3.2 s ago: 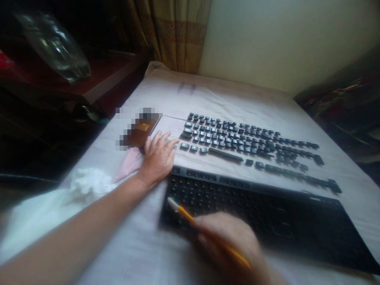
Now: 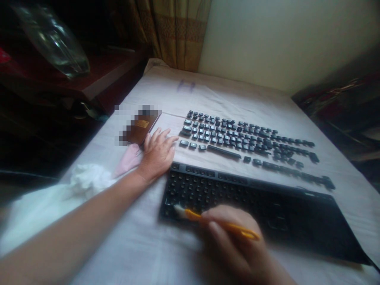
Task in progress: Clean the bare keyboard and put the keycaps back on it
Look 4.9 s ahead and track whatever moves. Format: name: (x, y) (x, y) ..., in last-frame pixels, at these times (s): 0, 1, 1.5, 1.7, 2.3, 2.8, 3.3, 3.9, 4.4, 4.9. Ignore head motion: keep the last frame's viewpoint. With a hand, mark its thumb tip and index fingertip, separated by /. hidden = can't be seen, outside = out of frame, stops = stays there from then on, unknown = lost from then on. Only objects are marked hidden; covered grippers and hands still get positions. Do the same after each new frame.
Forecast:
small orange-handled brush: (216, 223) (221, 216) (229, 218) (227, 219) (228, 219) (264, 204) (274, 219) (278, 220) (293, 212) (317, 227)
left hand: (172, 148)/(178, 140) (172, 148)/(177, 140) (172, 148)/(177, 140) (172, 148)/(177, 140) (172, 147)/(177, 140) (172, 147)/(176, 140) (173, 145)/(176, 140) (173, 144)/(175, 140) (176, 143)/(175, 139) (176, 142)/(174, 138)
right hand: (213, 224)/(203, 225) (218, 216)/(209, 216) (227, 216)/(219, 222) (223, 218)/(215, 221) (226, 217)/(219, 222) (261, 202)/(250, 199) (271, 215)/(260, 219) (279, 214)/(263, 220) (298, 204)/(279, 211) (316, 212)/(299, 227)

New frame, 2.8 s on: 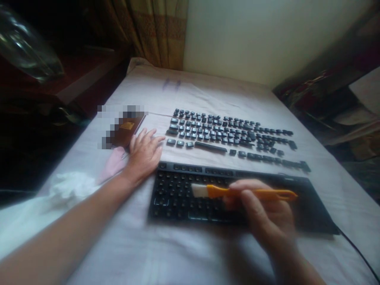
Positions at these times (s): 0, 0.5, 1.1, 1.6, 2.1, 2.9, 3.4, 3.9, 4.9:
small orange-handled brush: (243, 193) (253, 206) (256, 206) (269, 198) (290, 208) (290, 212) (323, 205) (300, 214) (299, 217)
left hand: (159, 148)/(163, 140) (160, 145)/(163, 140) (160, 144)/(162, 140) (162, 143)/(162, 139) (162, 142)/(160, 138) (156, 142)/(157, 136) stops
right hand: (240, 192)/(231, 190) (250, 202)/(241, 208) (256, 201)/(244, 209) (273, 190)/(258, 199) (288, 195)/(276, 211) (287, 200)/(275, 212) (330, 201)/(305, 197) (303, 217)/(293, 213) (300, 219)/(290, 216)

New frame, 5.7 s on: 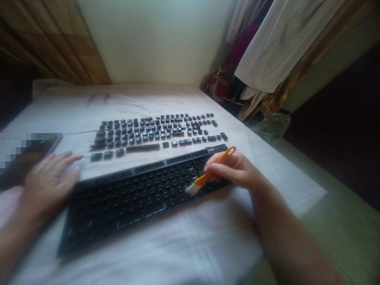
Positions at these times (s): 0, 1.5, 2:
small orange-handled brush: (211, 171) (218, 166) (211, 169)
right hand: (209, 168)/(206, 174) (216, 160)/(212, 168) (208, 168)/(207, 175)

